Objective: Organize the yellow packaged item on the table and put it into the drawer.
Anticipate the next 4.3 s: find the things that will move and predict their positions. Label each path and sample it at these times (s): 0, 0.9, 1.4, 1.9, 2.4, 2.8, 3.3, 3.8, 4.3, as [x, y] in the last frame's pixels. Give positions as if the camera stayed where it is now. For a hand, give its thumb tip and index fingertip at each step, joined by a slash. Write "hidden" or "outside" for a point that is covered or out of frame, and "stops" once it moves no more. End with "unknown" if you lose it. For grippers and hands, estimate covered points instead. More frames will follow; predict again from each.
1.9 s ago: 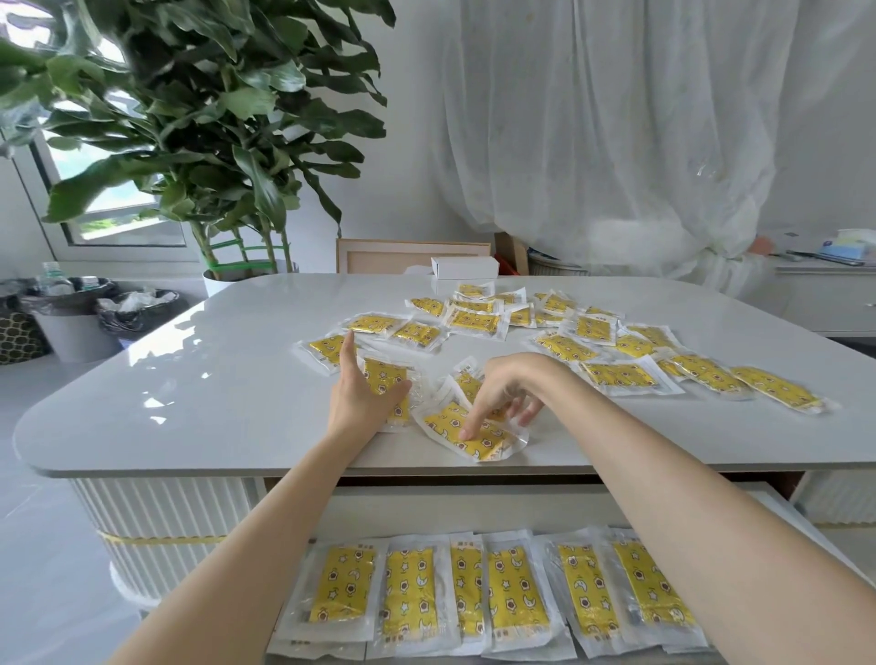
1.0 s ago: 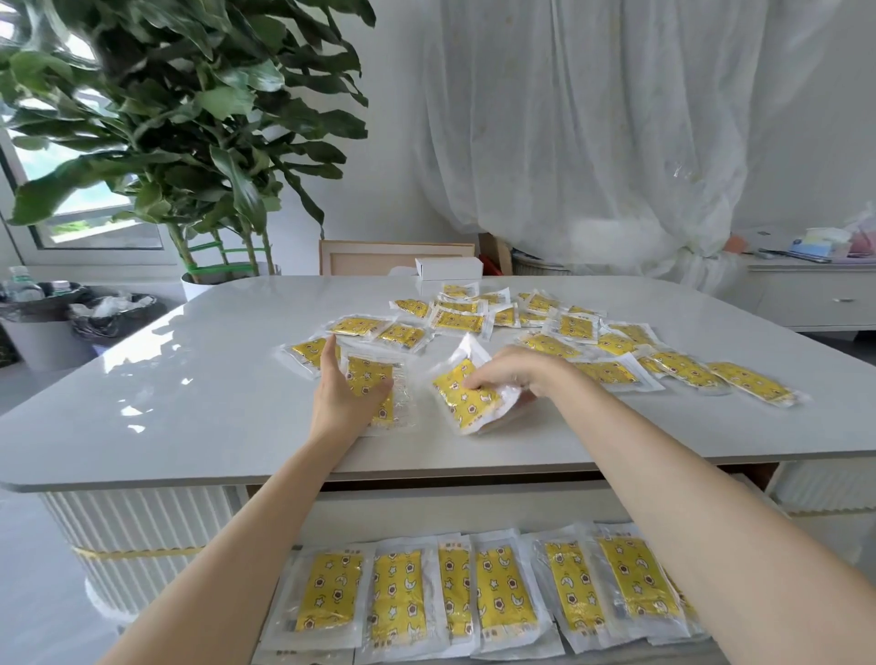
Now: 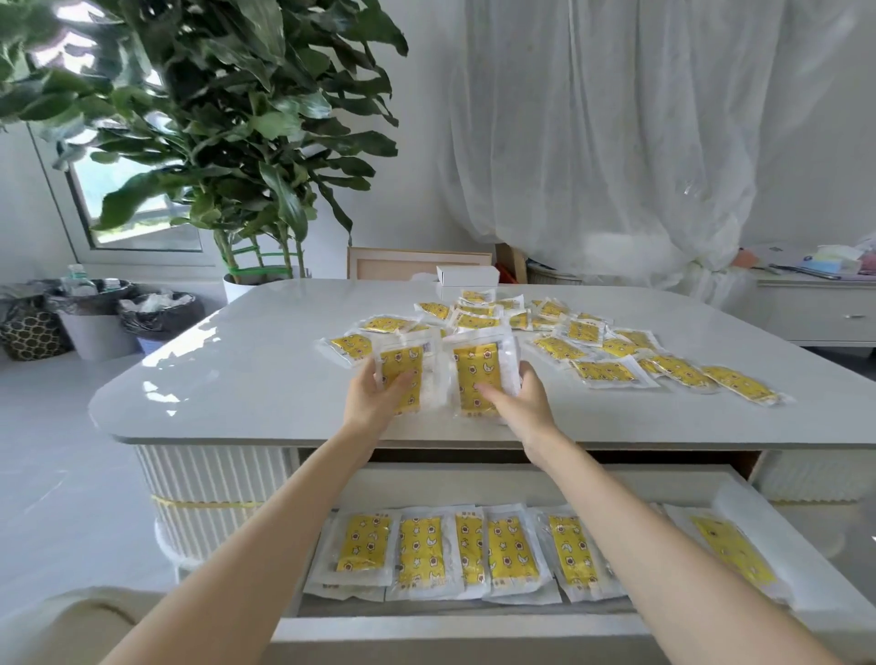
yellow packet in clear wrapper: [402, 377] [361, 561] [356, 557] [351, 550] [346, 544] stops
bunch of yellow packets: [479, 376] [506, 542] [435, 530] [407, 544] [408, 545] [402, 540] stops
left hand: [412, 371]/[407, 359] [374, 547]/[367, 544] [331, 522]/[355, 489] [392, 600]/[400, 500] [403, 591]/[428, 519] [416, 509]/[429, 493] [490, 405]/[496, 384] [583, 381]/[581, 345] [598, 385]/[586, 360]
right hand: [479, 377]/[507, 360] [515, 546]/[512, 544] [449, 537]/[449, 528] [464, 541]/[466, 526] [458, 528]/[456, 517] [465, 478]/[456, 470] [592, 390]/[585, 367] [654, 357]/[681, 353] [633, 371]/[651, 356]

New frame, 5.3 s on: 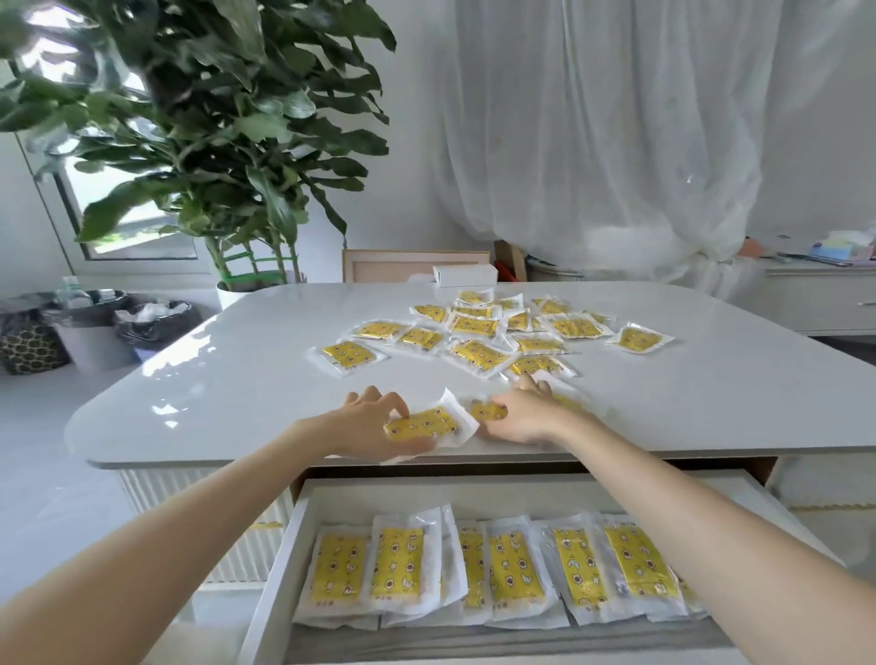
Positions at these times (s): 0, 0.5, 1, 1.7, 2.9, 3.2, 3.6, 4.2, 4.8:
yellow packet in clear wrapper: [424, 425] [407, 422] [385, 394] [366, 363] [394, 364] [393, 362] [380, 368] [381, 361] [351, 355]
yellow packet in clear wrapper: [568, 403] [568, 417] [569, 433] [569, 433] [569, 433] [545, 420] [519, 420] [474, 353] [437, 400]
left hand: [430, 444]/[410, 414] [411, 440]/[386, 397] [382, 399]/[373, 384] [367, 370]/[356, 360] [403, 369]/[396, 354] [401, 369]/[394, 358] [388, 373]/[379, 363] [387, 363]/[376, 349] [360, 358]/[346, 348]
right hand: [475, 422]/[489, 424] [469, 432]/[504, 384] [473, 432]/[498, 403] [485, 381]/[504, 382] [512, 372]/[523, 362] [519, 419]/[536, 396] [504, 429]/[530, 375] [477, 340]/[496, 349] [443, 368]/[469, 375]

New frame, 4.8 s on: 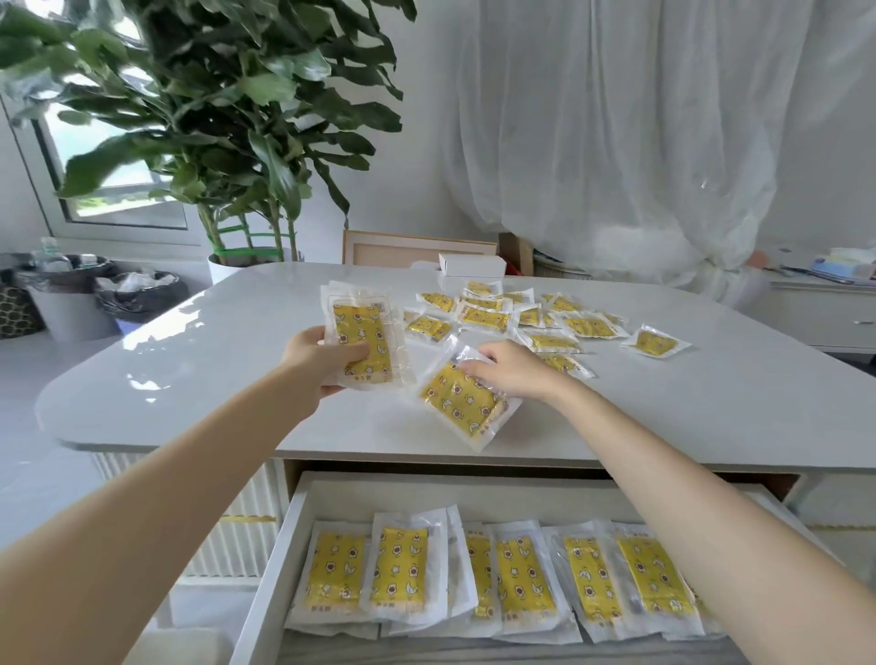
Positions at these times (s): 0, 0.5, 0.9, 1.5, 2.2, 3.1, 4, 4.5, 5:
yellow packet in clear wrapper: [363, 341] [350, 343] [360, 342] [407, 370] [427, 443] [489, 551] [505, 559] [504, 561] [508, 565]
yellow packet in clear wrapper: [464, 398] [450, 413] [457, 414] [476, 379] [515, 479] [566, 562] [579, 575] [575, 568] [583, 578]
left hand: [372, 345]/[356, 333] [359, 349]/[347, 340] [367, 352]/[354, 342] [413, 380]/[387, 359] [442, 448]/[432, 450] [501, 549]/[473, 528] [513, 624]/[530, 546] [509, 621]/[527, 548] [522, 577]/[522, 524]
right hand: [459, 361]/[489, 370] [422, 395]/[467, 379] [425, 400]/[464, 388] [463, 375]/[486, 360] [509, 481]/[501, 472] [563, 573]/[571, 570] [595, 613]/[566, 536] [604, 640]/[555, 531] [575, 569]/[553, 532]

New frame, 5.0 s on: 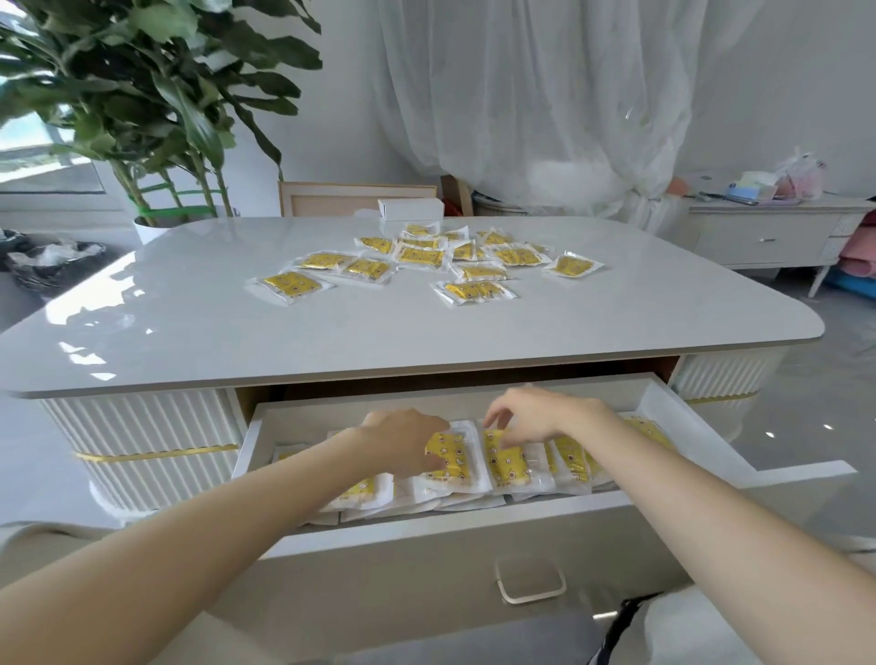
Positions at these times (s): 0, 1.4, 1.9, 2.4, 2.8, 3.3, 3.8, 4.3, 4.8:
yellow packet in clear wrapper: [292, 284] [295, 280] [351, 318] [348, 303] [340, 281] [350, 284] [306, 267] [307, 272] [338, 301]
yellow packet in clear wrapper: [474, 291] [415, 295] [416, 314] [430, 322] [383, 282] hidden hidden hidden hidden
yellow packet in clear wrapper: [367, 269] [367, 269] [367, 269] [367, 269] [367, 269] [367, 269] [367, 269] [368, 273] [433, 309]
left hand: [450, 454]/[453, 418] [332, 298]/[317, 287] [337, 293]/[339, 300] [356, 317]/[335, 302] [340, 289]/[343, 284] [352, 295]/[335, 283] [308, 273]/[303, 275] [305, 279]/[299, 279] [330, 308]/[325, 305]
right hand: [495, 445]/[480, 422] [393, 285]/[414, 305] [397, 317]/[419, 301] [406, 327]/[438, 300] [375, 282]/[394, 284] [375, 263]/[372, 286] [358, 286]/[369, 262] [365, 294]/[372, 286] [418, 312]/[439, 332]

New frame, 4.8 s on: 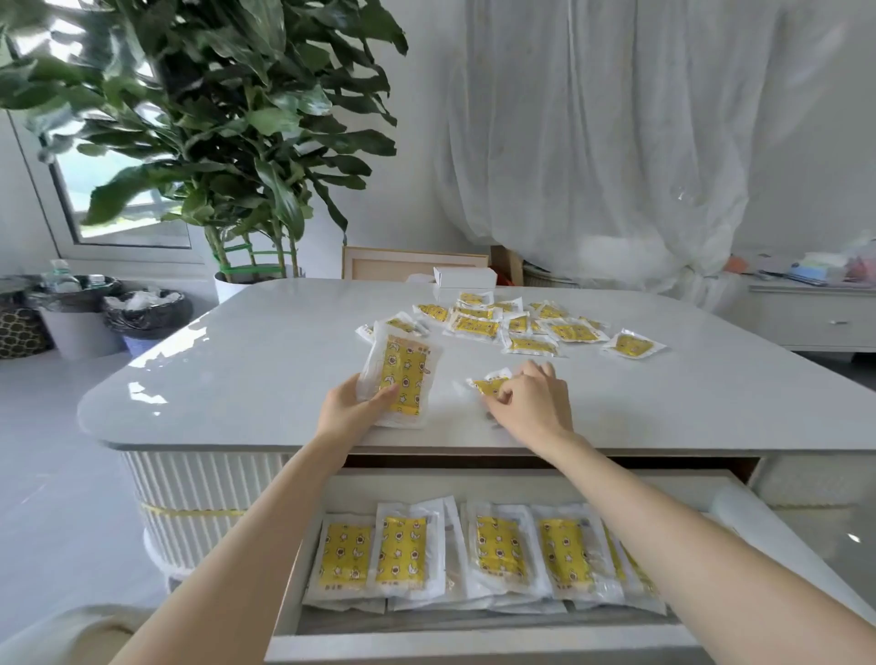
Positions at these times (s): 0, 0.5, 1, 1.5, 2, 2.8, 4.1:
yellow packet in clear wrapper: [404, 374] [408, 384] [435, 429] [467, 540] [546, 518] [603, 522] [550, 550]
yellow packet in clear wrapper: [494, 388] [495, 404] [521, 421] [583, 546] [648, 537] [666, 553] [614, 552]
left hand: [398, 383]/[392, 379] [405, 396]/[396, 385] [429, 450]/[418, 432] [467, 558]/[460, 543] [559, 527]/[542, 521] [632, 528]/[582, 531] [561, 598]/[572, 529]
right hand: [481, 392]/[501, 413] [491, 411]/[520, 400] [511, 436]/[513, 427] [571, 549]/[566, 551] [647, 533]/[648, 530] [654, 504]/[648, 503] [661, 594]/[620, 520]

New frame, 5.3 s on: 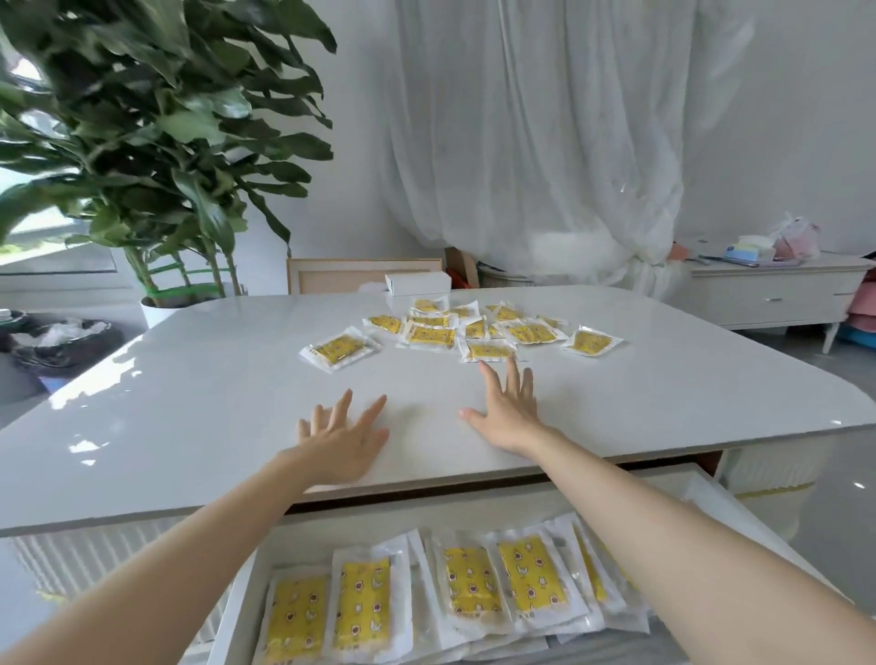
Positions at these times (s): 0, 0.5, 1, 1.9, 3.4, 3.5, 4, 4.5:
yellow packet in clear wrapper: [338, 348] [338, 348] [350, 360] [322, 448] [332, 404] [333, 404] [289, 391] [291, 394]
yellow packet in clear wrapper: [431, 336] [431, 336] [413, 347] [396, 447] [396, 447] [396, 447] [396, 447] [383, 432]
yellow packet in clear wrapper: [490, 351] [490, 351] [492, 366] [502, 439] [527, 453] [527, 452] [439, 416] [407, 430]
left hand: [384, 427]/[381, 390] [371, 351]/[355, 325] [373, 368]/[371, 353] [329, 466]/[316, 390] [343, 397]/[325, 391] [342, 397]/[323, 390] [299, 383]/[280, 382] [301, 385]/[294, 390]
right hand: [463, 405]/[484, 359] [416, 347]/[427, 328] [411, 364]/[421, 348] [458, 414]/[449, 396] [482, 431]/[519, 433] [497, 428]/[529, 436] [419, 370]/[421, 375] [374, 434]/[399, 402]

